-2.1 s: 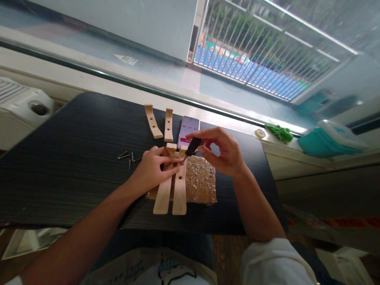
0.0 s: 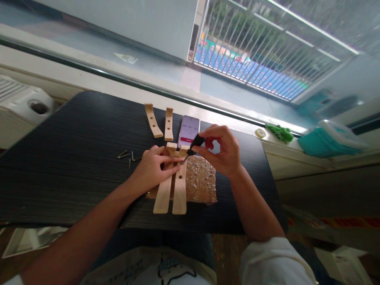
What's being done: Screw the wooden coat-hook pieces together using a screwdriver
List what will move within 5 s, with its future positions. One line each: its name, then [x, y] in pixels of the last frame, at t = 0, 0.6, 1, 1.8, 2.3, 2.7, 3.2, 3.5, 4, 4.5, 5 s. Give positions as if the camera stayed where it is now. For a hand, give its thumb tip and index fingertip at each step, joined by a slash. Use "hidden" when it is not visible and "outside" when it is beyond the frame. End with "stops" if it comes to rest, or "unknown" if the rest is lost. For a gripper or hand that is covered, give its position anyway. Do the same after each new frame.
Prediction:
right hand: [193, 148]/[198, 138] [195, 151]/[199, 140] [197, 152]/[199, 141] [192, 152]/[188, 136] [191, 149]/[189, 136] [188, 149]/[192, 136] [188, 148]/[194, 136] [187, 148]/[195, 137] [200, 149]/[193, 140] [197, 148]/[193, 141] [197, 148]/[193, 136]

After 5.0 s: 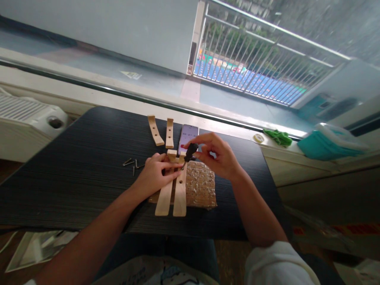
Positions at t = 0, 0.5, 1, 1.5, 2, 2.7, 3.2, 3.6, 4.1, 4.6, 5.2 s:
right hand: [195, 154]/[190, 143] [190, 156]/[188, 144] [189, 156]/[192, 145] [187, 156]/[191, 147] [186, 155]/[191, 146] [194, 154]/[192, 144] [198, 152]/[183, 146] [195, 153]/[186, 144] [192, 153]/[188, 145] [190, 154]/[191, 144] [188, 157]/[194, 145]

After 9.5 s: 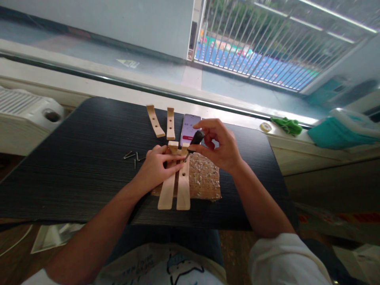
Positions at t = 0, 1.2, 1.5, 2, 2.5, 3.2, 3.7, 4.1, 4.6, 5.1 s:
right hand: [188, 147]/[192, 131] [198, 146]/[192, 132] [199, 144]/[188, 134] [196, 146]/[190, 133] [191, 147]/[194, 132] [189, 146]/[201, 133] [189, 144]/[193, 134] [199, 144]/[187, 135] stops

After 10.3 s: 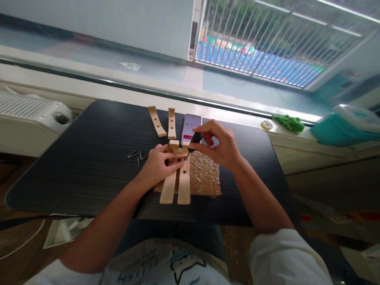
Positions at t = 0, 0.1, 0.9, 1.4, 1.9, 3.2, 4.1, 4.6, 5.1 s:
right hand: [189, 145]/[192, 134] [189, 144]/[193, 135] [188, 143]/[190, 134] [196, 143]/[188, 136] [200, 141]/[189, 131] [194, 143]/[189, 132] [191, 143]/[194, 134] [190, 143]/[193, 131] [194, 146]/[191, 135]

